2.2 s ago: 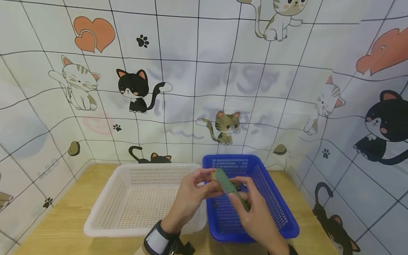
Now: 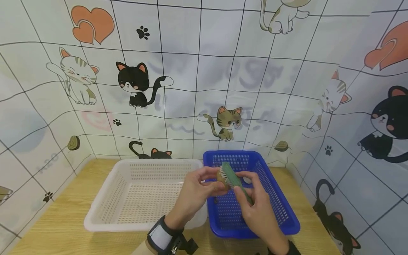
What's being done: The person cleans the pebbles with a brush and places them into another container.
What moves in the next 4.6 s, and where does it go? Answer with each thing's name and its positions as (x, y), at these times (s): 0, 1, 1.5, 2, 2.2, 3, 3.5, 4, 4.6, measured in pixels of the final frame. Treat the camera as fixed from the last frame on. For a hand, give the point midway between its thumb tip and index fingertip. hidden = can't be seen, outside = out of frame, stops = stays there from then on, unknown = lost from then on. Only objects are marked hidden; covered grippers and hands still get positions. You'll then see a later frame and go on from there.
green scrub brush with white bristles: (235, 181) (233, 185) (233, 189) (233, 185) (231, 186) (231, 180) (242, 176) (242, 175) (247, 174)
yellowish tan pebble: (221, 178) (217, 175) (216, 173) (215, 173) (214, 171) (222, 186) (221, 180) (214, 178) (185, 171)
left hand: (226, 176) (226, 175) (225, 173) (222, 172) (223, 174) (226, 179) (225, 176) (219, 173) (193, 172)
right hand: (238, 182) (235, 184) (235, 187) (235, 185) (232, 186) (233, 180) (244, 175) (245, 174) (250, 171)

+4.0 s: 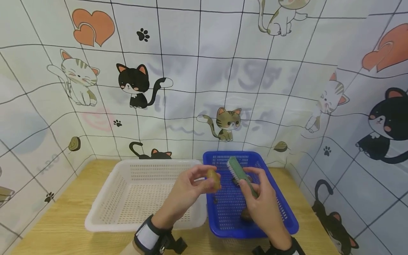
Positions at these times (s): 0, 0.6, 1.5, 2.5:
yellowish tan pebble: (214, 178) (185, 172) (143, 165) hidden
left hand: (218, 174) (192, 173) (155, 172) unknown

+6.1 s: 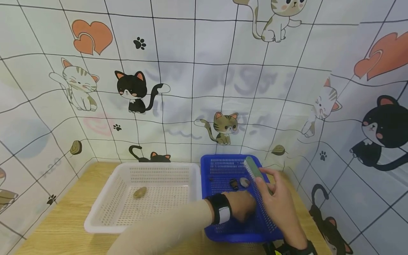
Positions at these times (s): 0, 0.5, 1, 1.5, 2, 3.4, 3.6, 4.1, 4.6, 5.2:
green scrub brush with white bristles: (258, 176) (264, 174) (262, 174) (258, 174) (250, 177) (239, 183) stops
reddish brown pebble: hidden (243, 194) (234, 182) (229, 176) (225, 176) (224, 182) stops
right hand: (261, 172) (268, 170) (266, 171) (261, 172) (252, 175) (241, 181) stops

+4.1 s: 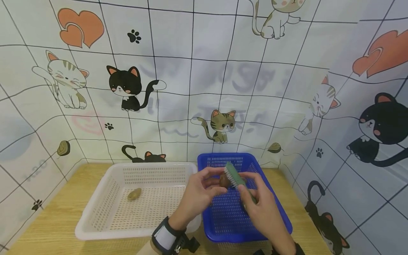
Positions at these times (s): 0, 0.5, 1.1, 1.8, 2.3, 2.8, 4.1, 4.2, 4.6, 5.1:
reddish brown pebble: (225, 181) (224, 181) (225, 179) (222, 177) (223, 177) (221, 177) (224, 178) (222, 176) (218, 173) (224, 180)

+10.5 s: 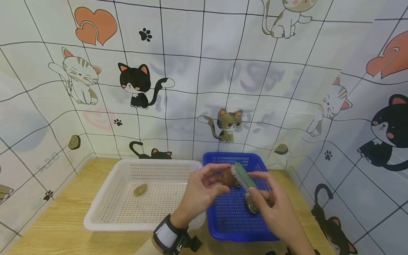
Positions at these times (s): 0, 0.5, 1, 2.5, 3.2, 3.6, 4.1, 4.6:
reddish brown pebble: (228, 178) (227, 177) (227, 174) (228, 176) (226, 178) (226, 174) (222, 171) (223, 172)
left hand: (231, 177) (231, 177) (231, 174) (233, 175) (233, 174) (231, 171) (228, 168) (227, 166)

